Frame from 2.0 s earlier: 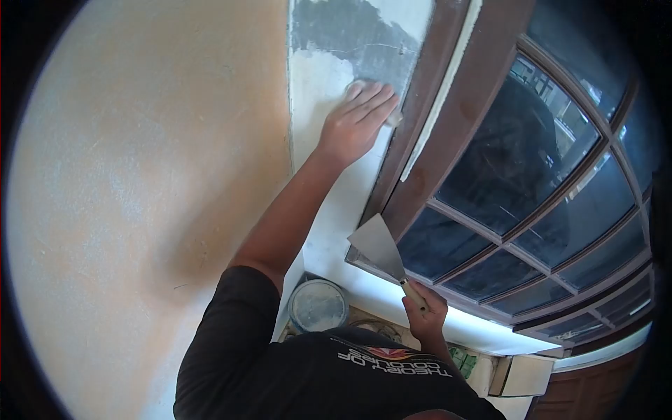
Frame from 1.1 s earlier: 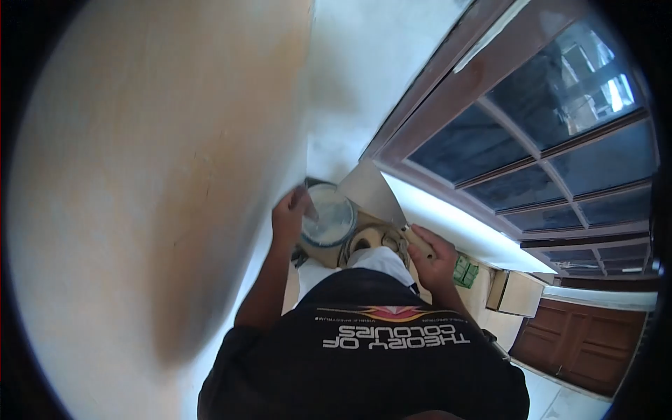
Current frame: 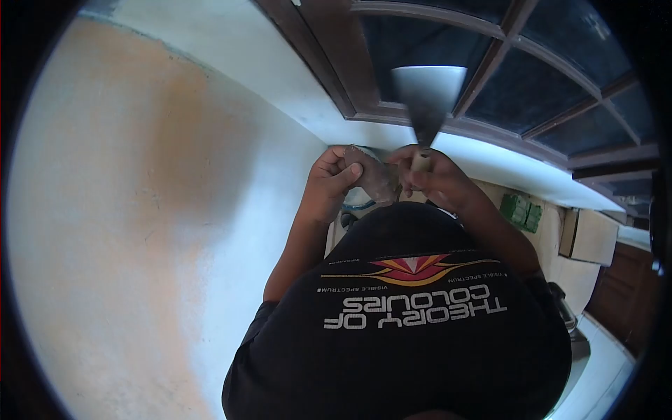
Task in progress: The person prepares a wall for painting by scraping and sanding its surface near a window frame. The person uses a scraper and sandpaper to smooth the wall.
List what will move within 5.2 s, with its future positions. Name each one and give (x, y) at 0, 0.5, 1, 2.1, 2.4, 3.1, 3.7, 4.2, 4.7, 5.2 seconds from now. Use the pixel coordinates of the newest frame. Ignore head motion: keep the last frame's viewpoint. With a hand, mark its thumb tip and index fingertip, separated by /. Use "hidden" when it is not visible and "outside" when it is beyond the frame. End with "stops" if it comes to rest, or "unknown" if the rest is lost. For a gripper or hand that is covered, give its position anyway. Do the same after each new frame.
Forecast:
metal scraper with pale wooden handle: (426, 115) (394, 135) (388, 133) (395, 135) (402, 121) (452, 147) (417, 136) (403, 139) (380, 165) (393, 162)
piece of brown sandpaper: (372, 175) (354, 168) (358, 167) (374, 183) (294, 137) outside hidden (289, 91) (303, 131) (318, 140)
left hand: (356, 165)/(358, 157) (333, 166)/(332, 158) (337, 173)/(333, 167) (360, 185)/(356, 175) (302, 147)/(293, 143) outside unknown
right hand: (409, 180)/(396, 164) (368, 177)/(372, 167) (371, 168)/(374, 161) (389, 175)/(390, 164) (390, 161)/(391, 150) (432, 184)/(434, 172) (411, 174)/(411, 162) (402, 183)/(401, 168) (400, 212)/(399, 184) (412, 204)/(411, 175)

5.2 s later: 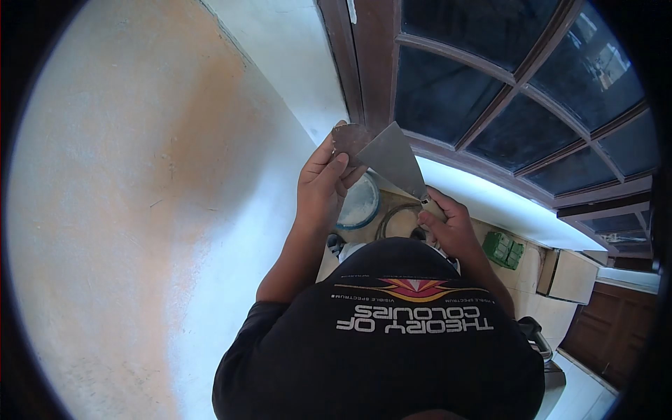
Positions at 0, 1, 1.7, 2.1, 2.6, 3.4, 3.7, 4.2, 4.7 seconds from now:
metal scraper with pale wooden handle: (406, 176) (388, 139) (398, 125) (397, 126) (398, 140) (396, 154) (370, 162) (395, 158) (392, 160)
piece of brown sandpaper: (352, 142) (324, 143) (318, 150) (365, 170) (373, 176) (371, 197) (359, 194) (381, 201) (373, 199)
left hand: (342, 155)/(346, 127) (303, 148)/(312, 131) (296, 150)/(306, 136) (356, 165)/(358, 149) (361, 170)/(362, 156) (362, 201)/(359, 180) (354, 198)/(346, 180) (365, 203)/(366, 198) (360, 189)/(359, 184)
right hand: (420, 215)/(420, 190) (405, 173)/(399, 151) (402, 155)/(401, 132) (387, 169)/(391, 161) (384, 180)/(387, 159) (378, 192)/(382, 182) (367, 206)/(372, 186) (382, 198)/(388, 183) (394, 184)/(389, 180)

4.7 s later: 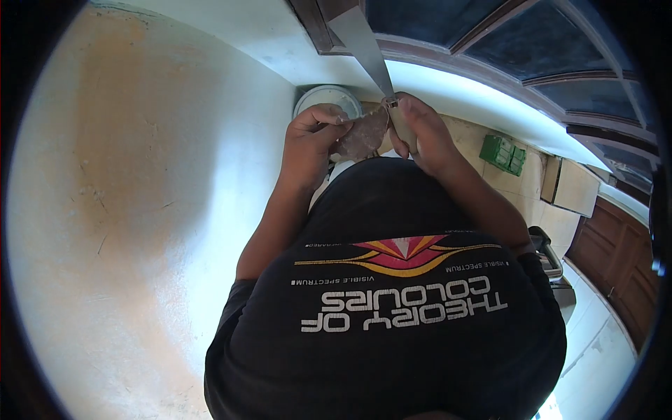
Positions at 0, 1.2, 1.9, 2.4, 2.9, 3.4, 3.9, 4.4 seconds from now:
metal scraper with pale wooden handle: (380, 77) (354, 86) (365, 79) (317, 80) (283, 110) (314, 23) hidden hidden
piece of brown sandpaper: (362, 133) (337, 142) (373, 144) (261, 114) (238, 99) (209, 77) hidden hidden
left hand: (342, 123)/(339, 117) (331, 147)/(331, 131) (373, 143)/(360, 129) (255, 113)/(256, 103) (220, 108)/(242, 96) (190, 81)/(197, 71) unknown
right hand: (389, 109)/(379, 104) (355, 130)/(354, 121) (387, 134)/(380, 114) (342, 100)/(324, 108) (312, 124)/(307, 103) (355, 54)/(341, 21) unknown

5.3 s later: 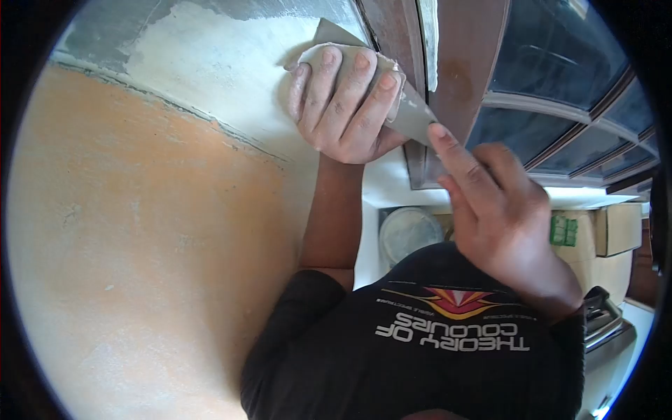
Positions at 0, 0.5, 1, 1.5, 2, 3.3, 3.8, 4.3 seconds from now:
metal scraper with pale wooden handle: (414, 119) (411, 117) (417, 121) (417, 122) (428, 119) (427, 123) (426, 121) (419, 119)
left hand: (415, 123)/(396, 71) (420, 131)/(392, 69) (424, 132)/(393, 68) (420, 123)/(374, 54) (423, 155)/(394, 69) (423, 148)/(386, 68) (426, 145)/(386, 64) (424, 143)/(382, 64)
right hand: (458, 184)/(441, 132) (465, 190)/(442, 139) (471, 196)/(451, 144) (469, 201)/(459, 148) (490, 183)/(480, 141) (476, 191)/(473, 145) (473, 192)/(469, 143) (471, 189)/(465, 139)

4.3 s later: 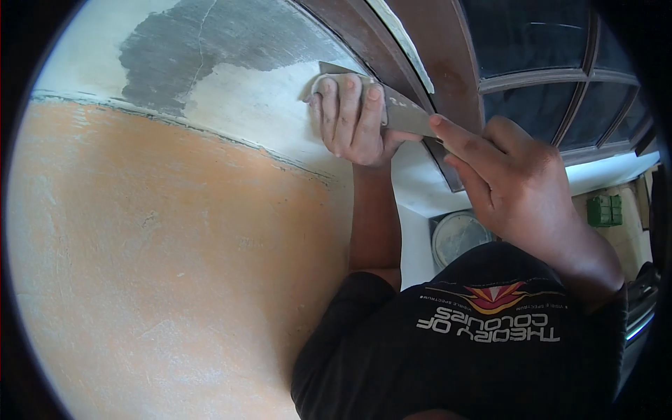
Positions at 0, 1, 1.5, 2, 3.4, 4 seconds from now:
left hand: (425, 138)/(376, 82) (423, 140)/(376, 84) (421, 136)/(371, 82) (423, 141)/(376, 85) (416, 148)/(369, 89) (419, 142)/(366, 86)

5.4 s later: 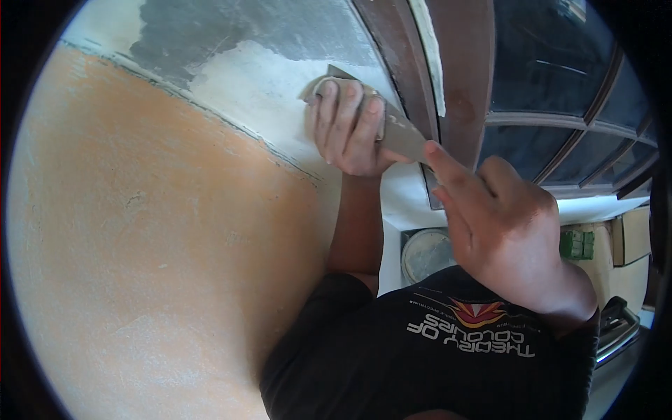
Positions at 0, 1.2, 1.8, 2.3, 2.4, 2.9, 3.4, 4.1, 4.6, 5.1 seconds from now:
left hand: (418, 159)/(375, 92) (423, 163)/(385, 96) (420, 158)/(384, 94) (419, 157)/(379, 93) (419, 158)/(382, 93) (416, 154)/(373, 92) (417, 152)/(382, 93) (416, 154)/(380, 94) (410, 150)/(362, 92) (404, 149)/(361, 93)

